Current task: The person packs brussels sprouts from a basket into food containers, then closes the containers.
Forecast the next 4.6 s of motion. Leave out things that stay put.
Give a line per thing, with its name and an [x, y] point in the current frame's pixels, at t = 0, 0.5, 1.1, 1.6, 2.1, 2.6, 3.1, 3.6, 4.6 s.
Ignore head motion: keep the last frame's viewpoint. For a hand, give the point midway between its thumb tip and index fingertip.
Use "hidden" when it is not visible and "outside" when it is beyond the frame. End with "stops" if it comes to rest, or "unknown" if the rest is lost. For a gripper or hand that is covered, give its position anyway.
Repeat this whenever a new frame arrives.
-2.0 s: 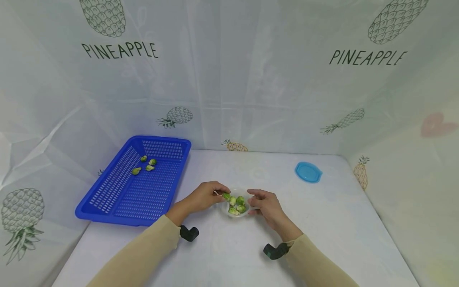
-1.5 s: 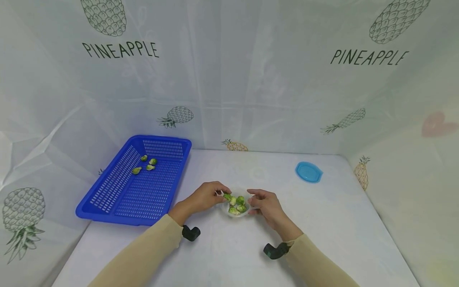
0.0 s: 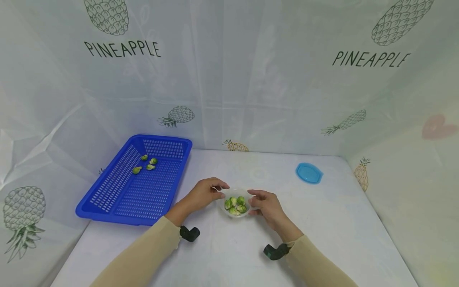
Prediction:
left hand: [227, 194] [222, 181] [192, 158] [168, 149] [150, 148] [147, 154] [147, 160] [149, 168] [151, 171]

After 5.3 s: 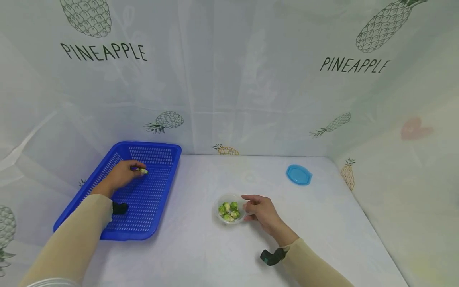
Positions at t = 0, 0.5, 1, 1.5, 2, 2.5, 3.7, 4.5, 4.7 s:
pale green brussels sprout: [143, 171] [146, 168] [150, 167] [159, 167] [171, 170] [187, 175] [220, 198] [232, 208] [232, 210]
left hand: [142, 172] [144, 168] [148, 166] [156, 167] [168, 170] [185, 175] [220, 200] [234, 212] [234, 213]

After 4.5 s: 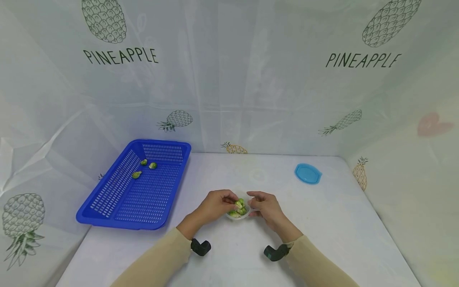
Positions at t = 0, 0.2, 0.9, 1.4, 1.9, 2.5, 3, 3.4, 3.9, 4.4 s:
left hand: [240, 207] [240, 209] [239, 212] [239, 210] [239, 205] [233, 189] [212, 170] [188, 155] [166, 149] [155, 153]

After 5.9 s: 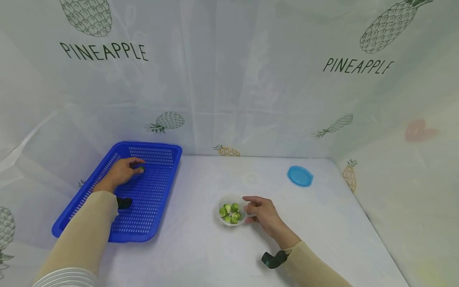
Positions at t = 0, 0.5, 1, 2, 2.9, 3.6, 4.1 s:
round green brussels sprout: [141, 170] [141, 171] [140, 176] [155, 170] [160, 166] [173, 169] [186, 177]
left hand: [141, 168] [141, 171] [139, 177] [154, 170] [157, 166] [170, 171] [184, 179]

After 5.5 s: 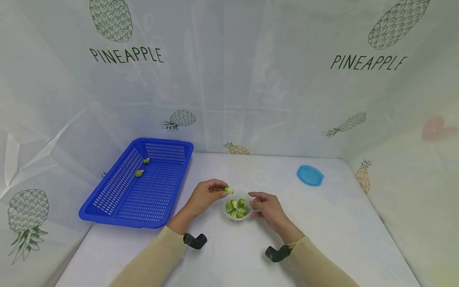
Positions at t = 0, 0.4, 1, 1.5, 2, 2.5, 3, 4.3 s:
round green brussels sprout: [229, 191] [231, 194] [237, 198] [237, 205] stops
left hand: [228, 192] [231, 196] [238, 201] [236, 204] [236, 203] [233, 197] [230, 186] [178, 150]

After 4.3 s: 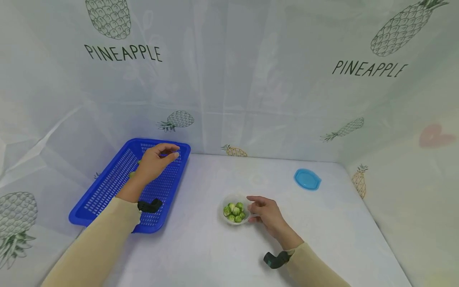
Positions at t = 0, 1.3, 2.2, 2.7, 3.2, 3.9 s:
tapered green brussels sprout: [132, 175] [132, 175] [138, 175] [140, 177] [144, 177] [147, 171]
left hand: [176, 151] [139, 164] [140, 172] [138, 172] [141, 177] [143, 172]

